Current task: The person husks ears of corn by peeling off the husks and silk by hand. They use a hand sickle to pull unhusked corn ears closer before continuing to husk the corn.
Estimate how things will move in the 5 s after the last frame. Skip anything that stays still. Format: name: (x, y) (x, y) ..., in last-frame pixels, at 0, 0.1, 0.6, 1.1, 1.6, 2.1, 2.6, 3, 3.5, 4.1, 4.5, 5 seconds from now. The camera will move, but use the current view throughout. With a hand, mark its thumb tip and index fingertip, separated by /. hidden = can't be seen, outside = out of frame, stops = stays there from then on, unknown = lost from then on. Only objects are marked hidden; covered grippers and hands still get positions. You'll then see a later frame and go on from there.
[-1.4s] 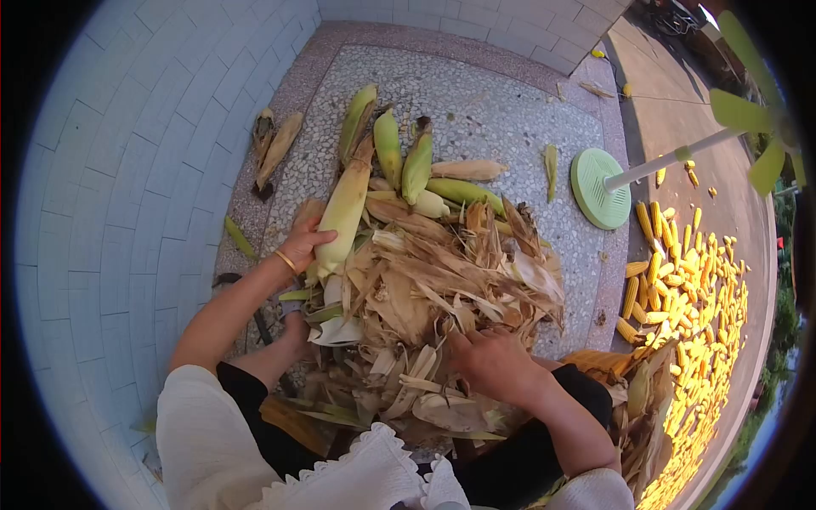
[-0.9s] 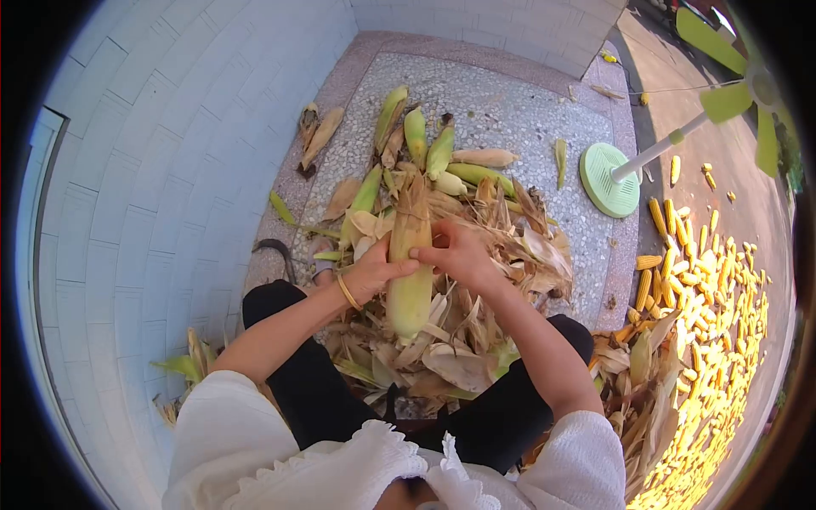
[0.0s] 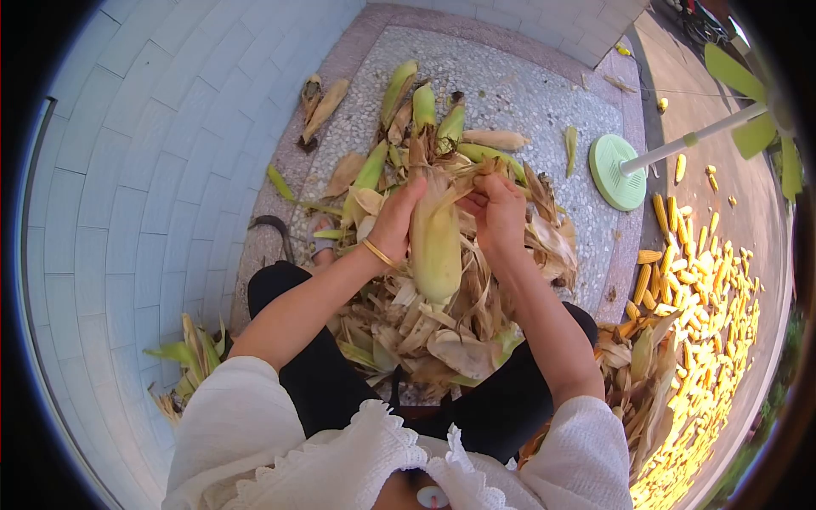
ear of corn with pale husk: (435, 237) (436, 225) (396, 179) (349, 176) (425, 181) (446, 215) (417, 200) (360, 169) (394, 179) (438, 207) (434, 206) (378, 181)
left hand: (425, 180)/(440, 183) (425, 171)/(441, 175) (360, 123)/(385, 129) (313, 133)/(340, 138) (440, 201)/(432, 157) (462, 248)/(446, 194) (411, 188)/(417, 168) (346, 147)/(343, 137) (410, 188)/(388, 147) (456, 233)/(434, 178) (457, 238)/(431, 184) (377, 175)/(360, 150)
right hand: (479, 176)/(474, 178) (476, 170)/(470, 171) (469, 180)/(463, 194) (512, 243)/(519, 233) (425, 245)/(437, 206) (473, 199)/(477, 201) (490, 183)/(488, 183) (465, 253)/(468, 247) (479, 209)/(477, 199) (469, 208)/(468, 203) (460, 211)/(462, 211) (509, 207)/(503, 212)

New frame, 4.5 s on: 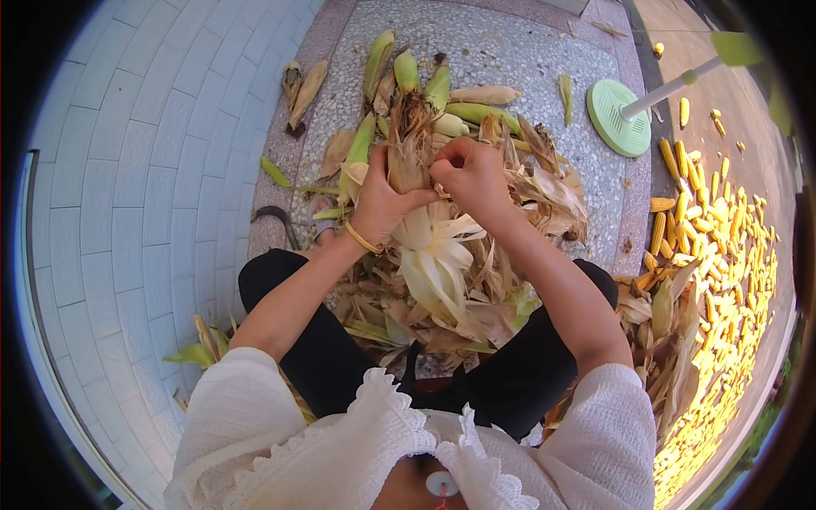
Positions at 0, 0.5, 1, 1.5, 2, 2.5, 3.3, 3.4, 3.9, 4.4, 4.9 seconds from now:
ear of corn with pale husk: (411, 166) (349, 150) (359, 140) (356, 145) (414, 185) (411, 160) (330, 132) (325, 130) (306, 133) (363, 131) (357, 135)
left hand: (438, 196)/(405, 144) (345, 144)/(327, 122) (374, 141)/(345, 112) (361, 131)/(347, 122) (435, 207)/(417, 155) (425, 193)/(418, 144) (304, 113)/(318, 108) (291, 114)/(304, 111) (291, 119)/(284, 115) (336, 116)/(348, 106) (365, 129)/(367, 120)
right hand: (439, 167)/(442, 167) (496, 158)/(492, 164) (385, 200)/(403, 148) (389, 210)/(405, 178) (436, 145)/(436, 133) (462, 127)/(461, 134) (528, 136)/(529, 138) (531, 143)/(531, 144) (513, 131)/(530, 119) (397, 205)/(398, 182) (384, 201)/(386, 178)

